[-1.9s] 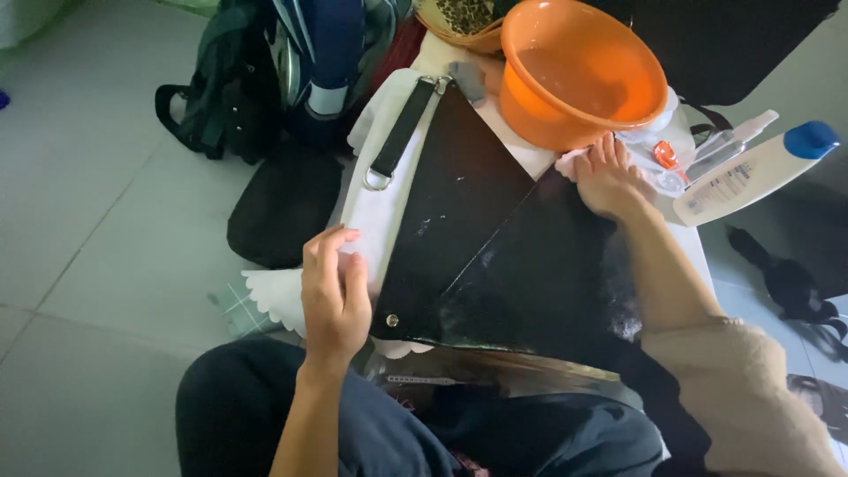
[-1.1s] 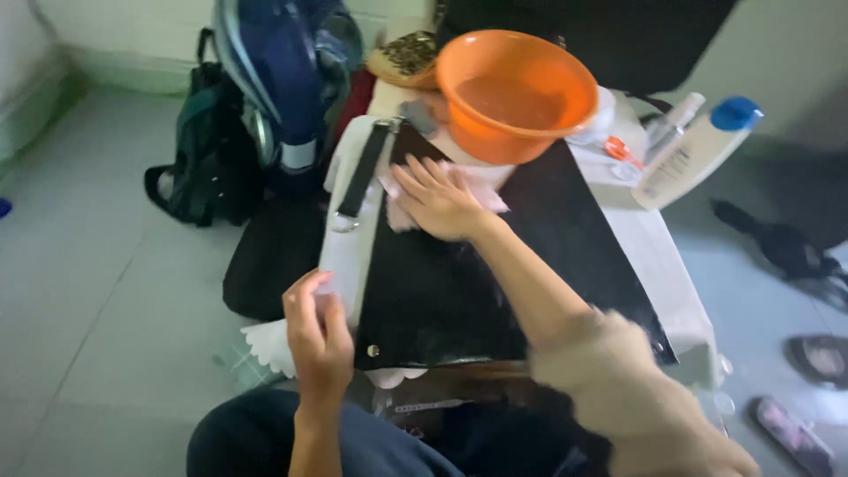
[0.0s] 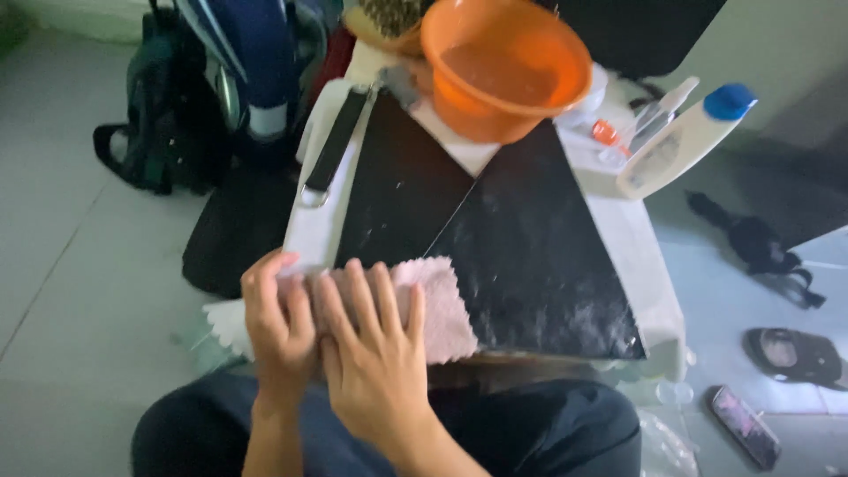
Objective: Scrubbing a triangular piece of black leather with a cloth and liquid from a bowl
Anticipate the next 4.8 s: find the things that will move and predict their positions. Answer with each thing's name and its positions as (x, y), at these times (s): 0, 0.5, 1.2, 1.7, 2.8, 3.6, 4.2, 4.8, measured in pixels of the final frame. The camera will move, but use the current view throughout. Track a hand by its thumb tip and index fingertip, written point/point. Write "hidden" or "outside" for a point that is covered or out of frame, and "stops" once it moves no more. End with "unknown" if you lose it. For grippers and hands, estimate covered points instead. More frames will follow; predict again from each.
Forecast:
pale pink cloth with scalloped edges: (401, 310) (534, 186) (411, 197) (451, 259) (491, 295) (522, 217) (399, 169) (508, 264)
right hand: (325, 346)/(324, 282) (509, 193)/(514, 158) (364, 216)/(358, 177) (402, 273)/(411, 222) (451, 315)/(465, 263) (484, 231)/(482, 186) (352, 185)/(352, 142) (474, 280)/(467, 233)

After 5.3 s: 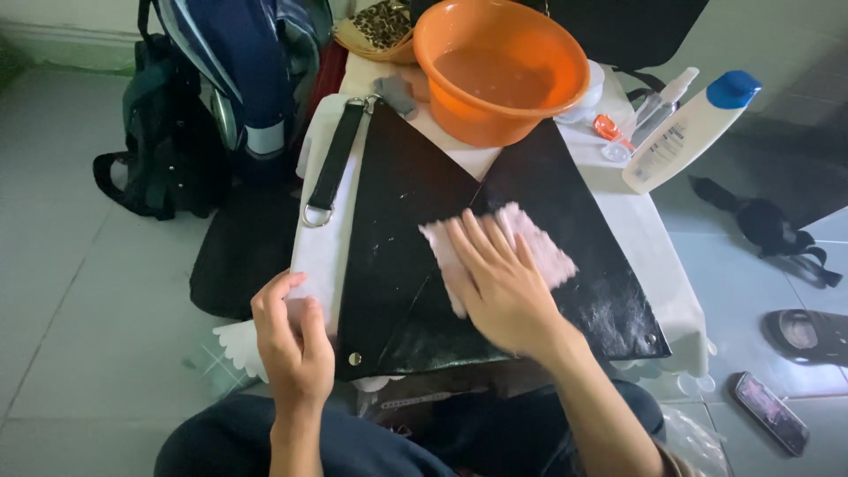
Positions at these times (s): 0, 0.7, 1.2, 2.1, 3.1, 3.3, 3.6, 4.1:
pale pink cloth with scalloped edges: (497, 254) (549, 156) (496, 275) (389, 165) (596, 315) (477, 307) (416, 333) (520, 173)
right hand: (454, 274)/(455, 222) (519, 159)/(536, 136) (459, 330)/(446, 254) (367, 167)/(364, 124) (579, 320)/(582, 274) (446, 319)/(451, 275) (403, 368)/(393, 303) (516, 184)/(527, 154)

